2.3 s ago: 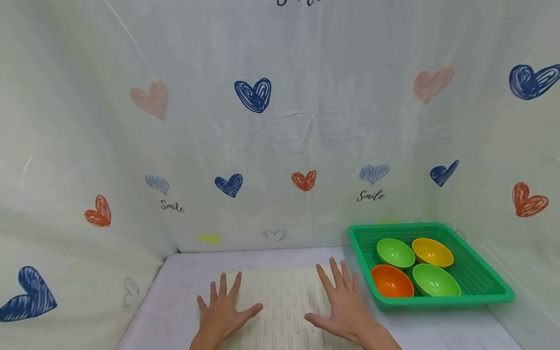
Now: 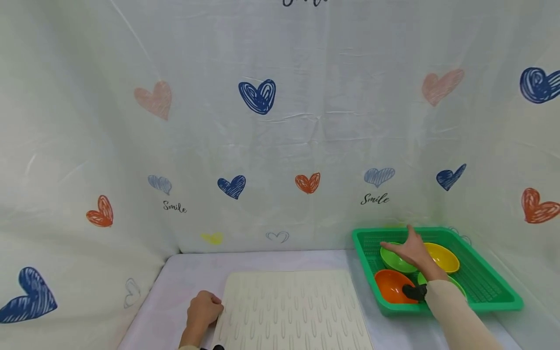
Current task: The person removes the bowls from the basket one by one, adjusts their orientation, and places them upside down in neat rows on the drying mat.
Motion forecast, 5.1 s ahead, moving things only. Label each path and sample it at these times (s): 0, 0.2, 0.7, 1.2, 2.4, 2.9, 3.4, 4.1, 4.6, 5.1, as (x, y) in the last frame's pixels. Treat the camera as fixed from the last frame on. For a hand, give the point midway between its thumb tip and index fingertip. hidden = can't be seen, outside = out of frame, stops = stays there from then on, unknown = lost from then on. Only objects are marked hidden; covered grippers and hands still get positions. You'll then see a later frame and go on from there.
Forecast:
green plastic bowl: (399, 258) (399, 258) (398, 257) (397, 256) (389, 244) (375, 241) (360, 242) (337, 251) (322, 263) (310, 277)
right hand: (397, 236) (397, 241) (395, 248) (395, 256) (384, 243) (371, 240) (358, 242) (333, 251) (317, 265) (304, 278)

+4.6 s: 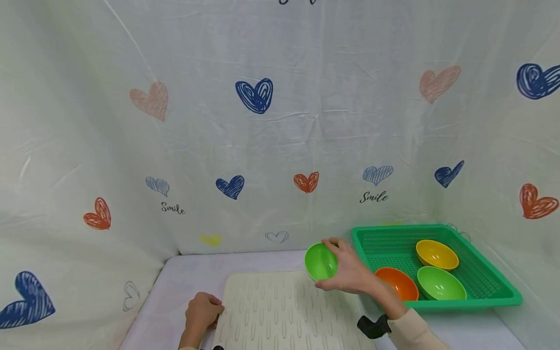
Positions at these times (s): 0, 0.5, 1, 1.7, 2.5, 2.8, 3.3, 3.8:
green plastic bowl: (322, 262) (310, 277) (303, 286) (295, 298) (294, 302) (295, 302) (298, 299) (296, 292)
left hand: (216, 314) (216, 313) (216, 313) (228, 289) (281, 306) (281, 307) (279, 297) (287, 304)
right hand: (316, 264) (304, 277) (296, 288) (287, 301) (286, 303) (286, 304) (293, 293) (311, 284)

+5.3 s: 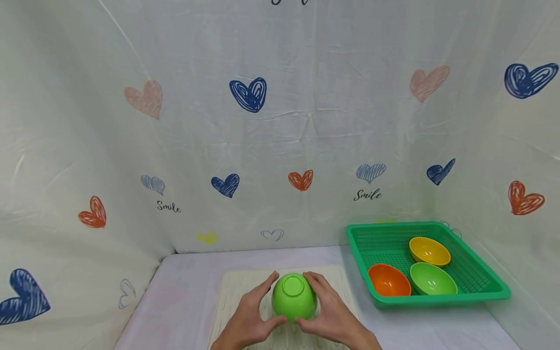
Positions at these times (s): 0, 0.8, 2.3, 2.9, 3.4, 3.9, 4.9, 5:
green plastic bowl: (294, 297) (263, 305) (240, 292) stops
left hand: (280, 299) (253, 308) (229, 296) (212, 295) (210, 308) (212, 316) stops
right hand: (295, 301) (264, 306) (241, 294) (241, 294) (250, 285) (296, 240) (407, 227) (413, 229)

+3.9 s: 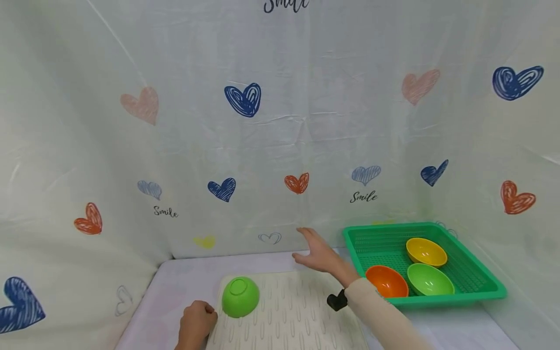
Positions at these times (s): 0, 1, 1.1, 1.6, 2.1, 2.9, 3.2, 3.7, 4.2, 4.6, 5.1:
yellow plastic bowl: (426, 253) (426, 253) (426, 253) (423, 250) (420, 248) (420, 242) (419, 239) (409, 247) (391, 260) (375, 273) (353, 291)
right hand: (293, 243) (403, 228) (409, 230) (426, 239) (421, 254) (426, 247) (425, 244) (415, 248) (395, 261) (377, 274) (353, 291)

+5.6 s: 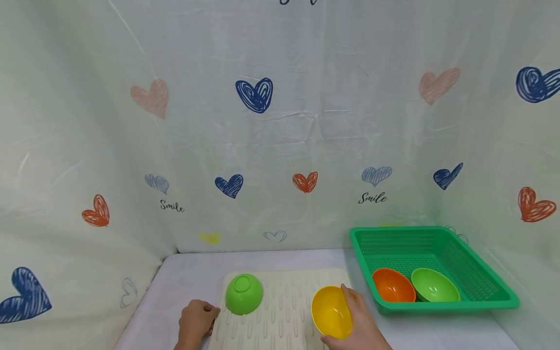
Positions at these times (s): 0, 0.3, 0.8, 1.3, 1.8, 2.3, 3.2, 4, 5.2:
yellow plastic bowl: (333, 313) (324, 313) (318, 313) (312, 312) (310, 315) (310, 314) (292, 300) (306, 318) (301, 318)
left hand: (213, 319) (214, 319) (213, 311) (261, 303) (294, 322) (295, 323) (286, 312) (303, 335) (289, 323)
right hand: (330, 313) (319, 313) (312, 313) (307, 313) (306, 316) (305, 314) (318, 303) (306, 321) (303, 321)

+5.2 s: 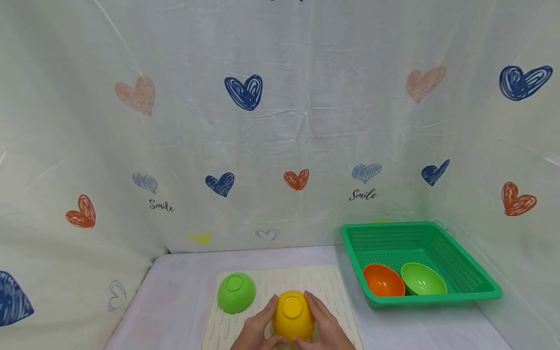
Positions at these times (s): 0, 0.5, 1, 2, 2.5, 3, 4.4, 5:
yellow plastic bowl: (293, 315) (288, 303) (283, 288) stops
left hand: (281, 320) (275, 307) (272, 291) (265, 291) (225, 280) (202, 306) (206, 320) (206, 319)
right hand: (295, 318) (289, 305) (285, 290) (281, 290) unknown

